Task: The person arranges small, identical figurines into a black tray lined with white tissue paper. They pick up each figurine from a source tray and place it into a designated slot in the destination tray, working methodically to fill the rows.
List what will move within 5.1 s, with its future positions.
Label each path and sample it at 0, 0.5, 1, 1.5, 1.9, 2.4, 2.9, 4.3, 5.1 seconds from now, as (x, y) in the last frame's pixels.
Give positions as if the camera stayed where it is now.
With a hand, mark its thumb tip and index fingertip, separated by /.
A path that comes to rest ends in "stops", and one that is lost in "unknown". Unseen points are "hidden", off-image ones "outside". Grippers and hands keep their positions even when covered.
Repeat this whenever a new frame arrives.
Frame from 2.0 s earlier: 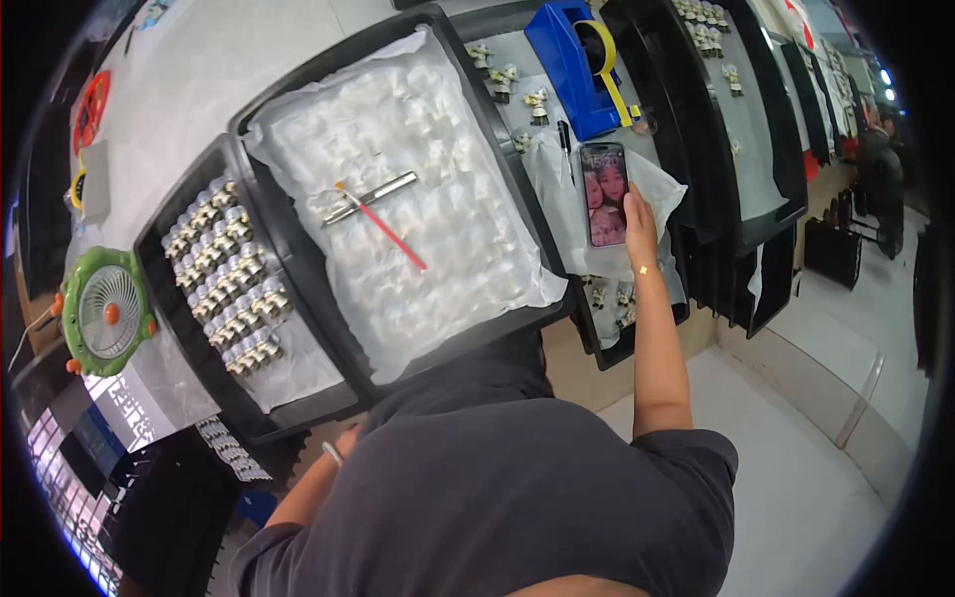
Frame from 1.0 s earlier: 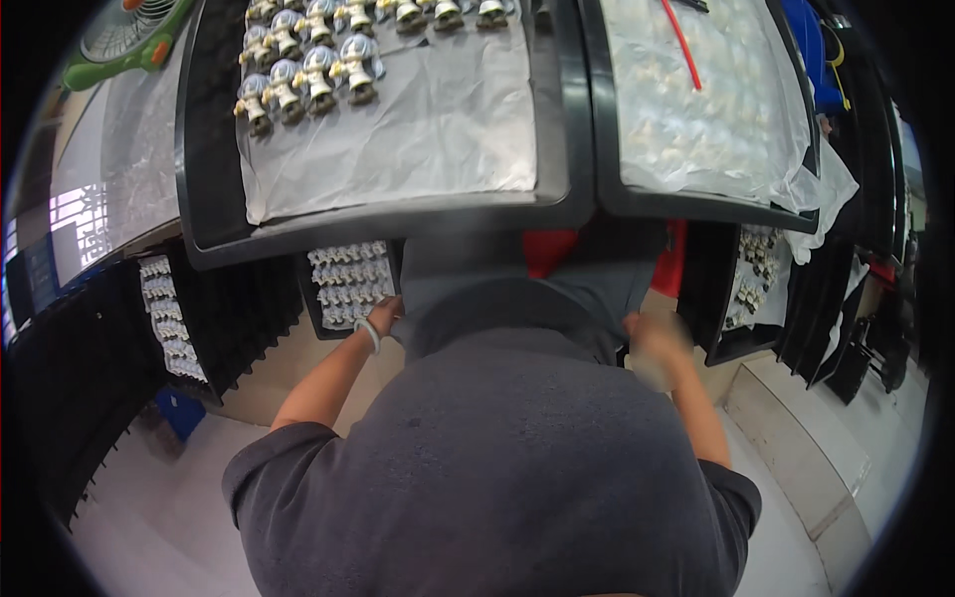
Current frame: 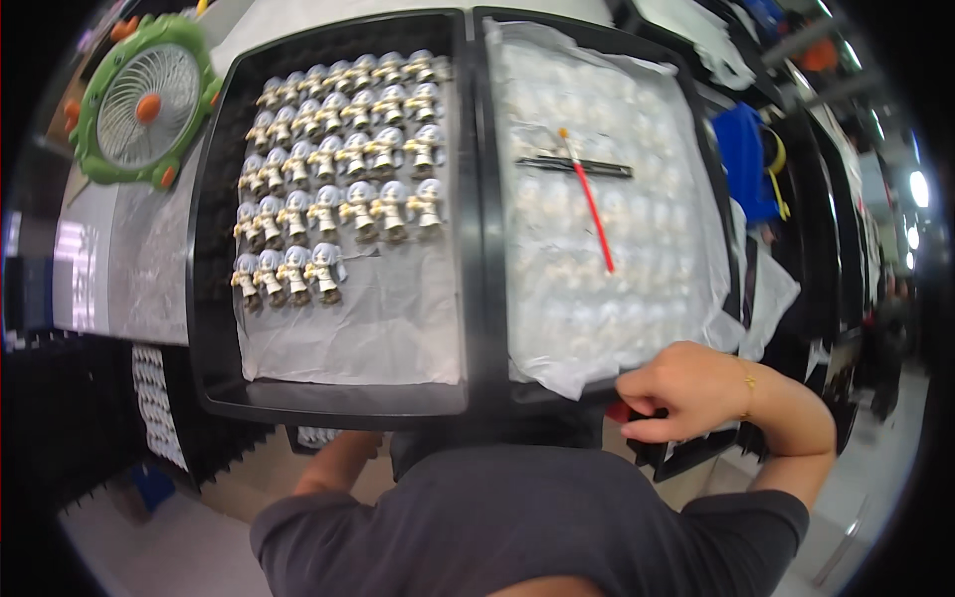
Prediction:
white tissue paper sheet: (612, 216) (612, 216) (612, 216) (612, 216) (612, 216) (571, 221) (572, 229) (660, 243) (660, 243)
blue-haired figurine: hidden hidden hidden hidden hidden hidden (540, 107) (490, 299) (539, 329)
right hand: (635, 434)/(660, 409) (653, 338)/(662, 346) (647, 335)/(655, 343) (648, 344)/(662, 355) (649, 255)/(657, 241) (649, 127)/(641, 123) (563, 170)/(548, 146) (561, 291)/(548, 245) (548, 347)/(511, 321)

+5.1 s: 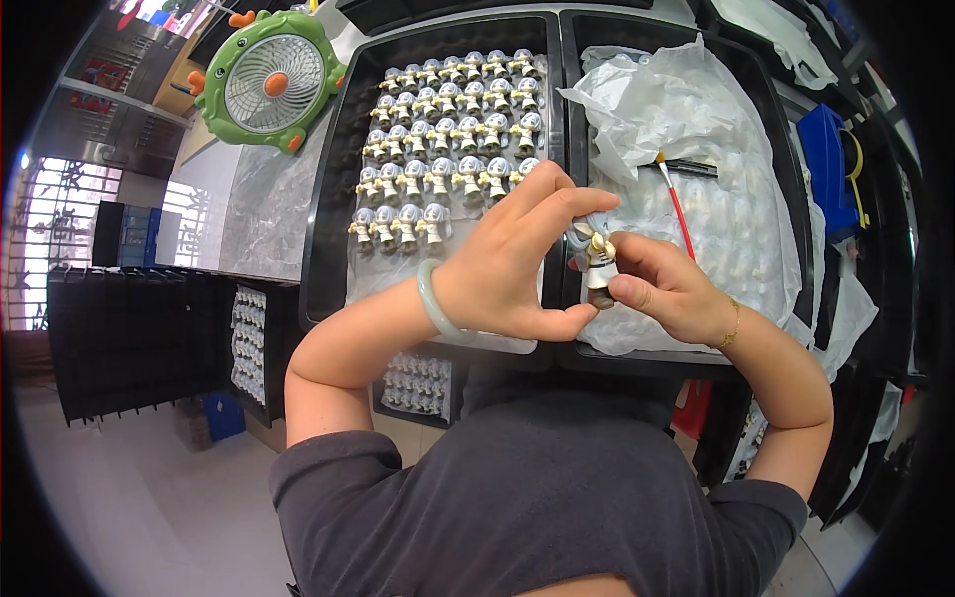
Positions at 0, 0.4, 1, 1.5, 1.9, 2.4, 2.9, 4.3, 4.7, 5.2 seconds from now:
white tissue paper sheet: (694, 194) (694, 194) (694, 194) (694, 194) (730, 216) (766, 252) (702, 222) (688, 263) stops
blue-haired figurine: (595, 260) (598, 260) (463, 232) (468, 230) (468, 230) (468, 230) hidden hidden hidden hidden
blue-haired figurine: hidden hidden hidden hidden hidden hidden hidden (559, 196) (557, 211) (563, 222)
left hand: (579, 299)/(613, 203) (580, 297)/(621, 205) (457, 257)/(465, 200) (496, 161)/(516, 117) (654, 120)/(661, 111) (629, 98)/(626, 100) (600, 54)/(592, 42) (567, 263)/(572, 132) (560, 256)/(566, 156) (558, 270)/(566, 165)
right hand: (607, 285)/(583, 268) (601, 294)/(589, 254) (594, 314)/(568, 261) (579, 316)/(558, 264) (617, 245)/(617, 203) (634, 216)/(650, 183) (615, 231)/(623, 200) (644, 231)/(636, 187) (646, 231)/(639, 190) unknown

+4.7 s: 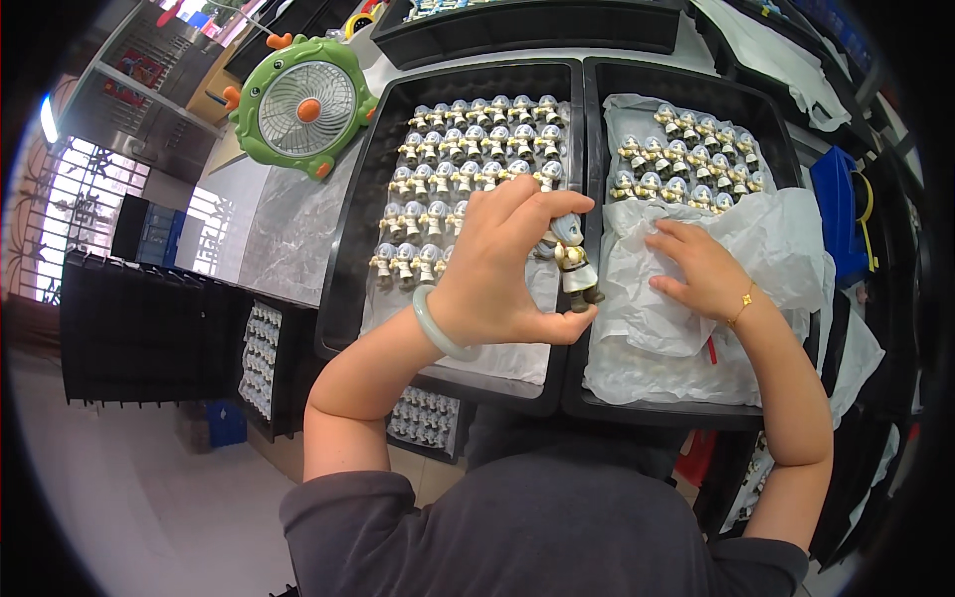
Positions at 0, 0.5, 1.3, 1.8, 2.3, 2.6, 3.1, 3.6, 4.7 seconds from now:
blue-haired figurine: (573, 261) (576, 272) (512, 267) stops
blue-haired figurine: (666, 121) (666, 121) (666, 121) (666, 117) (660, 163) (604, 293) (583, 286) (590, 295) (541, 277)
left hand: (573, 306)/(584, 211) (570, 319)/(584, 219) (493, 294)/(513, 234) (662, 117)/(666, 113) (651, 161)/(662, 124) (572, 351)/(607, 207) (578, 321)/(604, 239) (582, 319)/(611, 252) (522, 261)/(540, 217)

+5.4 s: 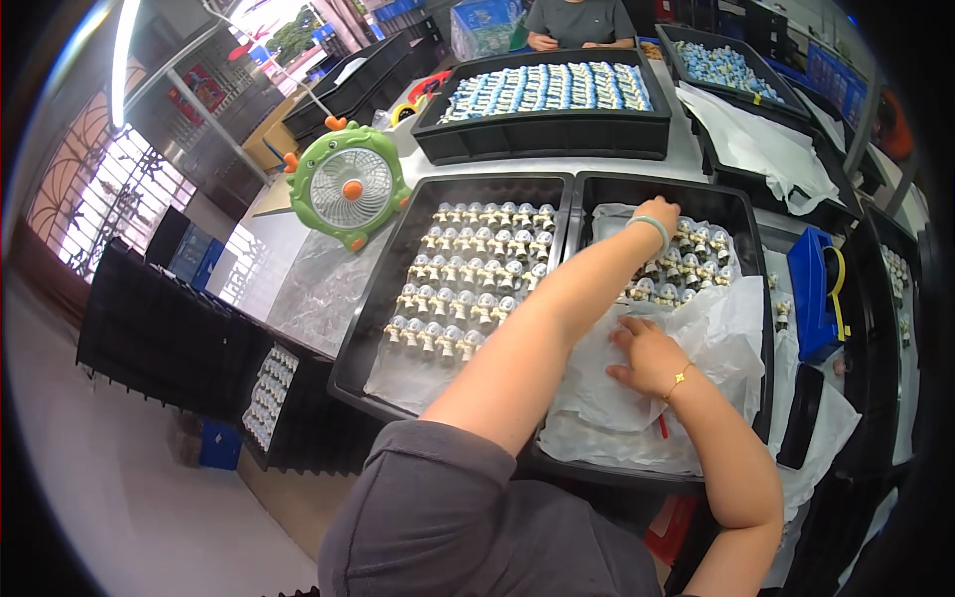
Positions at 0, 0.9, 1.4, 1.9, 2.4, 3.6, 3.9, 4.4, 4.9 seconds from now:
blue-haired figurine: (676, 231) (506, 330) (521, 343) (398, 314) (383, 374) hidden hidden (380, 370) (380, 370)
blue-haired figurine: (686, 236) (686, 236) (686, 236) (686, 236) (686, 236) (571, 289) (520, 354) (529, 351) (428, 293)
left hand: (666, 222)/(669, 215) (503, 377)/(519, 281) (523, 373)/(536, 312) (402, 342)/(404, 291) (385, 369)/(398, 336) (555, 298)/(589, 240) (504, 402)/(537, 300) (518, 379)/(541, 314) (427, 330)/(429, 273)

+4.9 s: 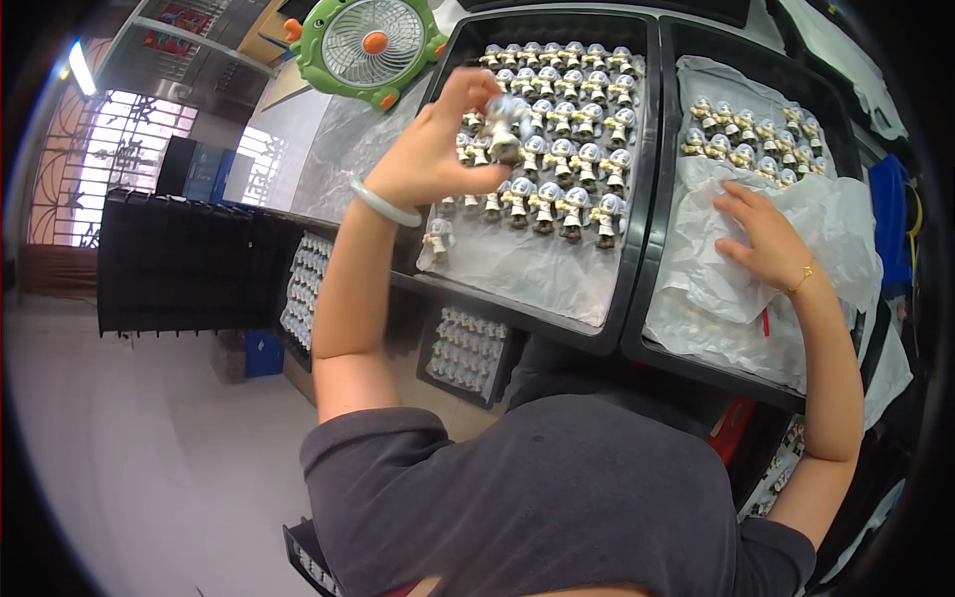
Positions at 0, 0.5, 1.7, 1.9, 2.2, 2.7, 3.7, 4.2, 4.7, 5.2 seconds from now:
blue-haired figurine: (504, 130) (458, 240) hidden hidden hidden (459, 237) stops
blue-haired figurine: (794, 121) (794, 121) (780, 92) (764, 75) (666, 183) (633, 203) (476, 242) hidden hidden hidden
blue-haired figurine: (812, 133) (812, 133) (812, 133) (812, 133) (812, 133) (812, 133) (812, 133) (812, 133) (802, 112) (659, 205)
left hand: (505, 177)/(503, 105) (445, 261)/(464, 218) (778, 93)/(778, 74) (755, 66)/(766, 50) (640, 243)/(682, 112) (618, 240)/(647, 158) (457, 269)/(484, 221) (771, 137)/(772, 129) (802, 100)/(801, 92) (626, 268)/(663, 137)
right hand: (727, 247)/(722, 203) (726, 246)/(722, 203) (693, 244)/(697, 213) (699, 243)/(703, 211) (715, 247)/(716, 206) (723, 249)/(720, 203) (726, 248)/(721, 204) (700, 245)/(702, 209) (698, 246)/(700, 208) (718, 249)/(717, 204)

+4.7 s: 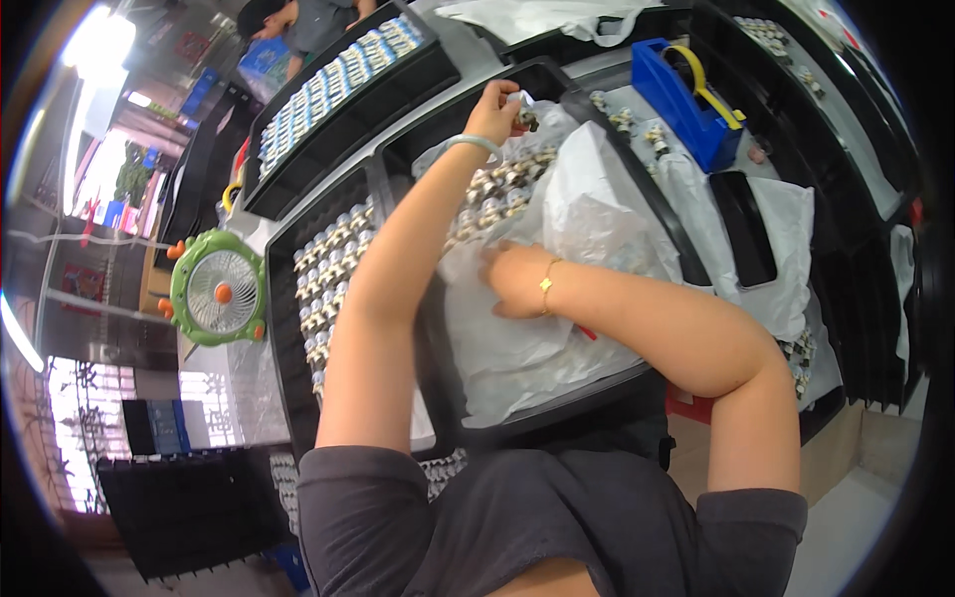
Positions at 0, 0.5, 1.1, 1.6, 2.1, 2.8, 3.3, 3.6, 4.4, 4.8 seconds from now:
blue-haired figurine: (524, 112) (345, 374) (382, 370) (320, 384) (336, 446) (358, 410) (362, 419) hidden hidden hidden
blue-haired figurine: (444, 202) (444, 202) (444, 202) (444, 202) (444, 202) (444, 202) (444, 202) (448, 186) (377, 316) (360, 361)
left hand: (517, 102)/(517, 93) (380, 410)/(352, 308) (421, 386)/(389, 332) (352, 395)/(318, 350) (391, 454)/(333, 404) (376, 424)/(360, 383) (366, 346)/(363, 325) (439, 190)/(437, 182) (352, 347)/(369, 277) (379, 413)/(337, 319)
right hand: (501, 311)/(490, 278) (516, 302)/(494, 267) stops

